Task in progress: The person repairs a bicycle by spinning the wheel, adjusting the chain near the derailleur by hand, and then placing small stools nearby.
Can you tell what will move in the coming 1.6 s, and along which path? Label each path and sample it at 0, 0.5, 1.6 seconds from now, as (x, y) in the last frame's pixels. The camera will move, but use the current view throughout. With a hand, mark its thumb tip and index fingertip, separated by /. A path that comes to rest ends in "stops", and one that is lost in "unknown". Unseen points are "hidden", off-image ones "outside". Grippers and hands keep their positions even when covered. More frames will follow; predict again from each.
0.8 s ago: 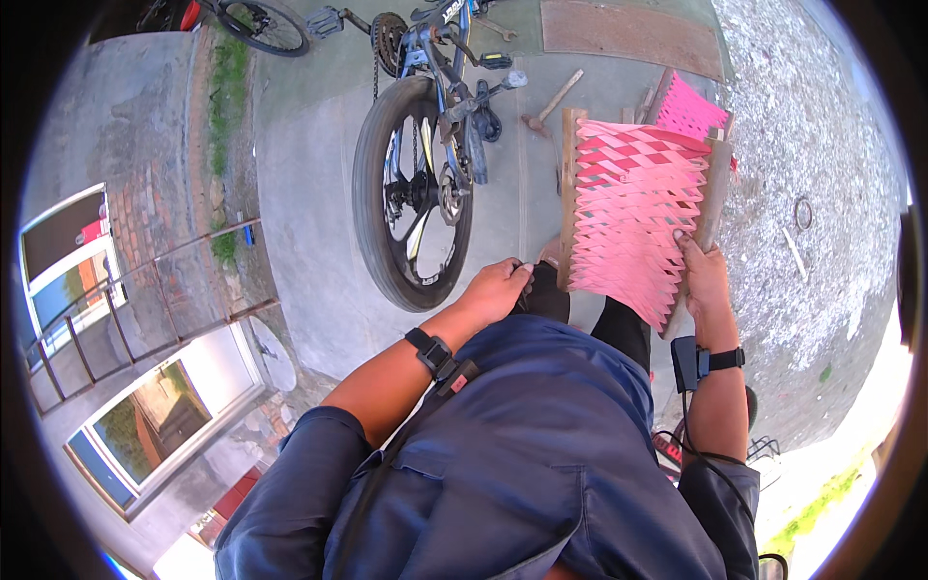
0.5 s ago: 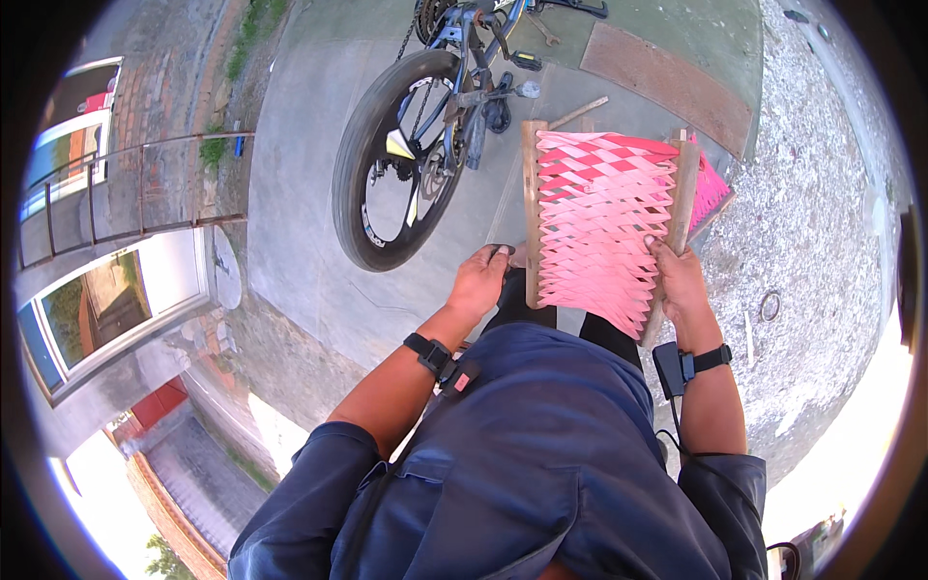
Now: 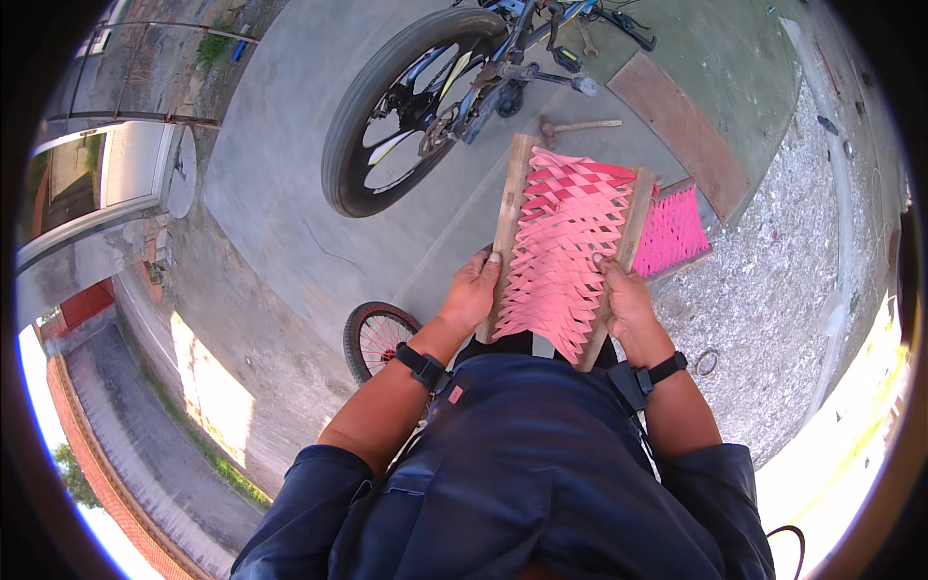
light pink woven folding stool: (566, 249) (581, 228) (545, 274)
left hand: (492, 255)/(498, 250) (525, 225)/(521, 219) (518, 262)/(512, 273)
right hand: (596, 255)/(597, 257) (598, 228)/(590, 231) (647, 217)/(653, 218)

